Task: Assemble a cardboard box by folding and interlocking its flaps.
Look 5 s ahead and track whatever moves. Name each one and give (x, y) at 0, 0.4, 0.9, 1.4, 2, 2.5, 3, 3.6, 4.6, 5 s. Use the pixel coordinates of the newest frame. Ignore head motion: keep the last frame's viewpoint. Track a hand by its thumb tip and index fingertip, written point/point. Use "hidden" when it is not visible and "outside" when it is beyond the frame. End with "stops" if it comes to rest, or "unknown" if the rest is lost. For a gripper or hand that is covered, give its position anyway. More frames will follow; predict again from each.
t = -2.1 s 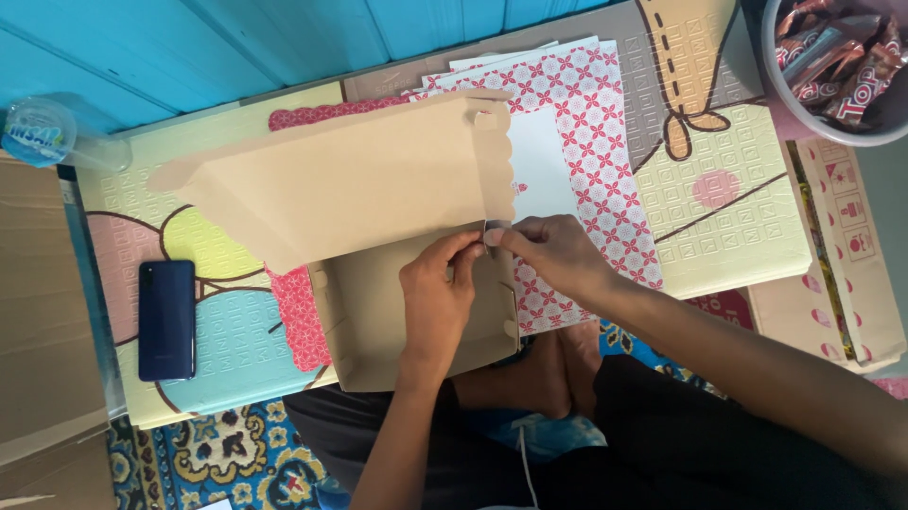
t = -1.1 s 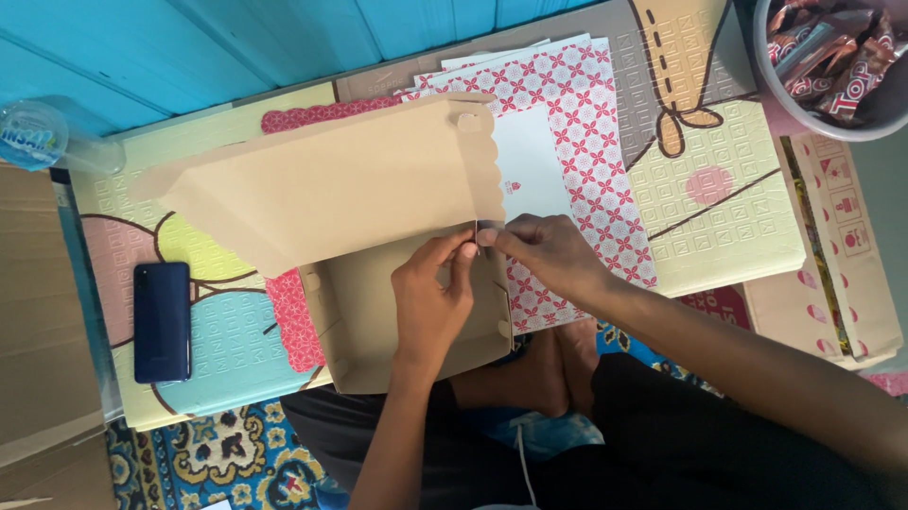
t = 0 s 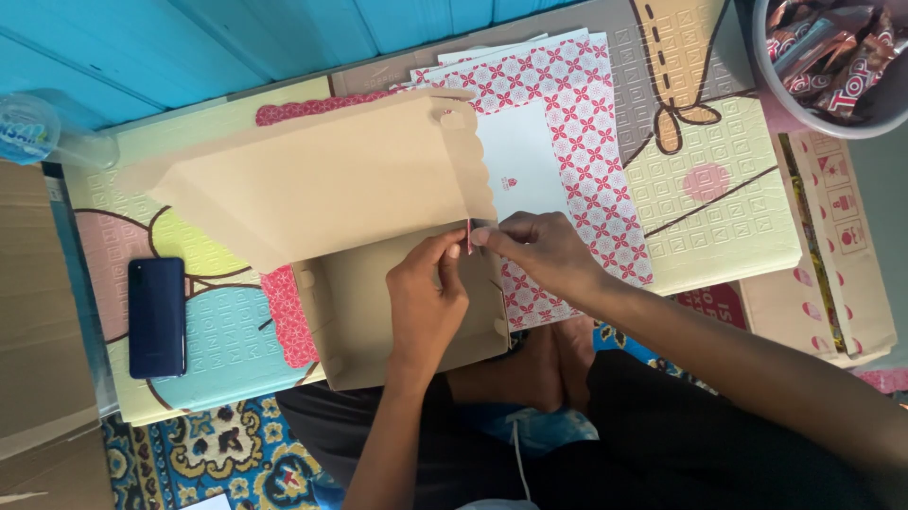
cardboard box with red floral pattern: (376, 241) (373, 246) (374, 246) (374, 246) (377, 240) (377, 240) (376, 238) (377, 240) (394, 236) (403, 231)
left hand: (452, 244)/(465, 228) (459, 249)/(464, 233) (460, 249)/(465, 233) (467, 251)/(467, 234) (465, 248)/(467, 227) (464, 249)/(467, 224) (466, 258)/(468, 232) (482, 279)/(471, 234) (327, 329)/(326, 327) (348, 299)/(339, 328)
right hand: (479, 233)/(491, 260) (477, 236)/(491, 261) (476, 238)/(484, 253) (477, 235)/(492, 253) (487, 228)/(492, 234) (484, 234)/(490, 232) (479, 239)/(486, 240) (479, 241)/(480, 238) (488, 234)/(502, 207) (486, 222)/(505, 212)

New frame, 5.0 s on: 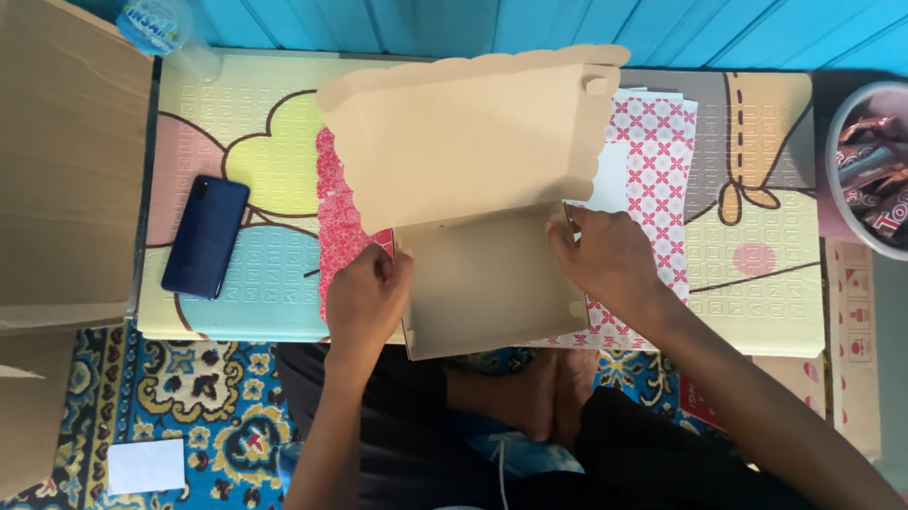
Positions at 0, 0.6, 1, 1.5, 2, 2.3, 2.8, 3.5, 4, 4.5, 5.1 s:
left hand: (408, 259)/(388, 285) (406, 256)/(401, 278) (417, 295)/(396, 253) (391, 288)/(390, 251) (412, 261)/(385, 232) (412, 245)/(393, 229) (395, 247)/(397, 251) (416, 294)/(382, 251) (397, 308)/(387, 262) (429, 371)/(376, 256) (411, 367)/(394, 247)
right hand: (556, 224)/(569, 223) (571, 220)/(580, 244) (553, 241)/(578, 219) (572, 248)/(578, 232) (554, 224)/(569, 211) (554, 220)/(565, 207) (564, 218)/(570, 239) (543, 258)/(574, 219) (557, 270)/(571, 239) (562, 305)/(573, 211) (583, 335)/(568, 217)

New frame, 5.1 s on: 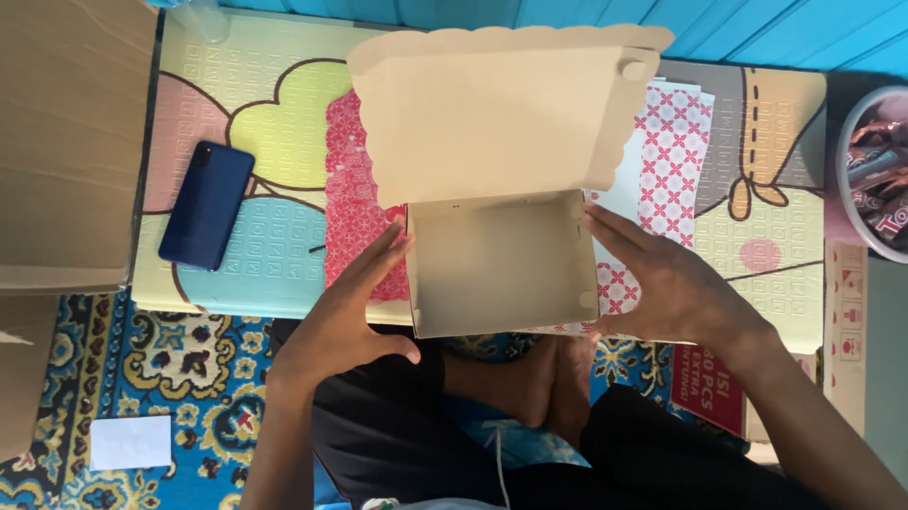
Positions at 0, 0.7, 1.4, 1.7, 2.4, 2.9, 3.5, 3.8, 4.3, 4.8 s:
cardboard box with red floral pattern: (497, 191) (494, 192) (494, 191) (498, 190) (509, 199) (504, 200) (596, 205) (585, 221) (522, 213) (538, 195)
left hand: (423, 360)/(413, 238) (430, 345)/(411, 252) (433, 343)/(412, 245) (436, 352)/(408, 243) (463, 137)/(458, 121) (442, 59)/(444, 75) (429, 240)/(426, 230) (475, 315)/(451, 299) (553, 326)/(562, 341) (581, 347)/(578, 363)
right hand: (595, 335)/(586, 216) (585, 333)/(579, 227) (583, 330)/(577, 230) (594, 324)/(589, 223) (530, 351)/(520, 327) (544, 352)/(524, 341) (854, 248)/(769, 206) (814, 143)/(783, 169) (533, 104)/(552, 110) (685, 210)/(684, 216)

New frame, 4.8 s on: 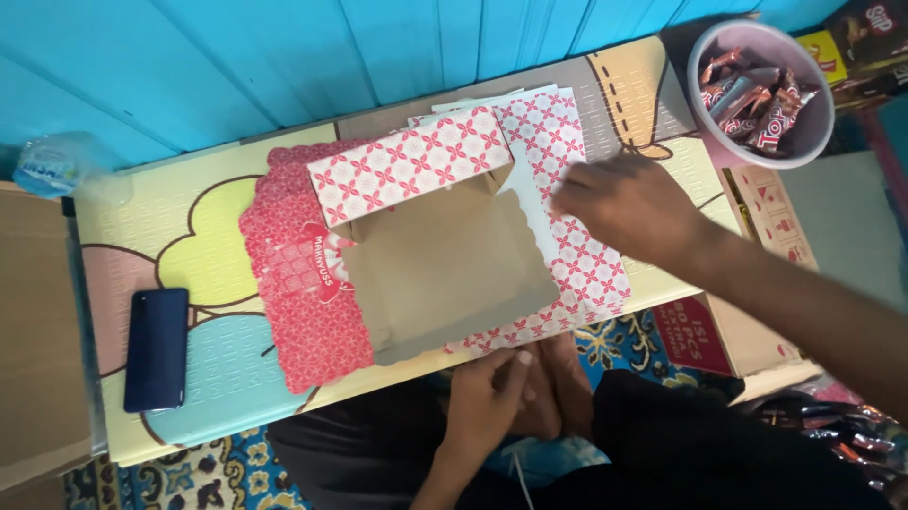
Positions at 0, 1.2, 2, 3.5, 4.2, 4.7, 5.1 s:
cardboard box with red floral pattern: (433, 234) (440, 214) (427, 211) stops
left hand: (525, 352)/(532, 366) (544, 265)/(535, 257) (540, 280)/(531, 263) (535, 277)/(532, 258) (535, 281)/(532, 263) (517, 276)/(521, 267) (521, 276)/(523, 265)
right hand: (558, 201)/(561, 206) (557, 258)/(560, 260) (549, 264)/(543, 269) (533, 270)/(531, 277) (531, 272)/(531, 281) (539, 273)/(534, 274) (540, 273)/(534, 274)

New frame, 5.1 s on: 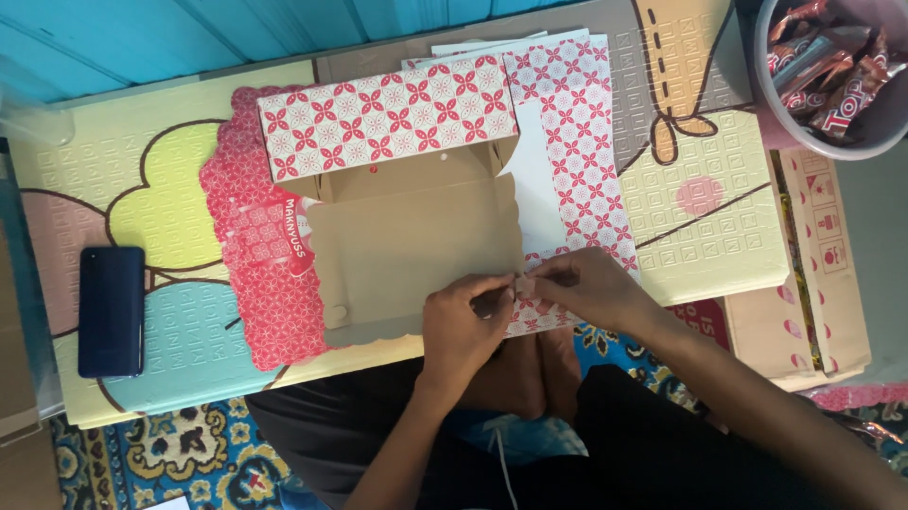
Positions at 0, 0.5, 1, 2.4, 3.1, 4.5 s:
cardboard box with red floral pattern: (403, 203) (405, 199) (406, 202) (508, 187) (509, 183) (515, 179)
left hand: (509, 289)/(512, 276) (512, 292)/(512, 271) (516, 295)/(513, 271) (466, 342)/(458, 343) (467, 329)/(434, 306) (472, 334)/(432, 270)

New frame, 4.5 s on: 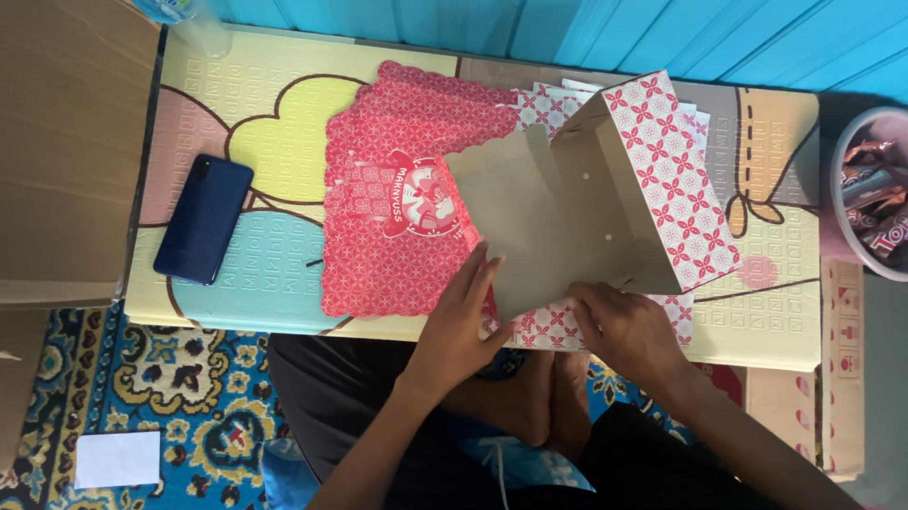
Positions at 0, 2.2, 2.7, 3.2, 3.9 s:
cardboard box with red floral pattern: (585, 203) (532, 174) (517, 173) (496, 178) (490, 190)
right hand: (573, 302)/(569, 294) (476, 149)/(463, 162) (548, 118)/(487, 98) (638, 240)/(656, 243) (608, 304)/(600, 293)

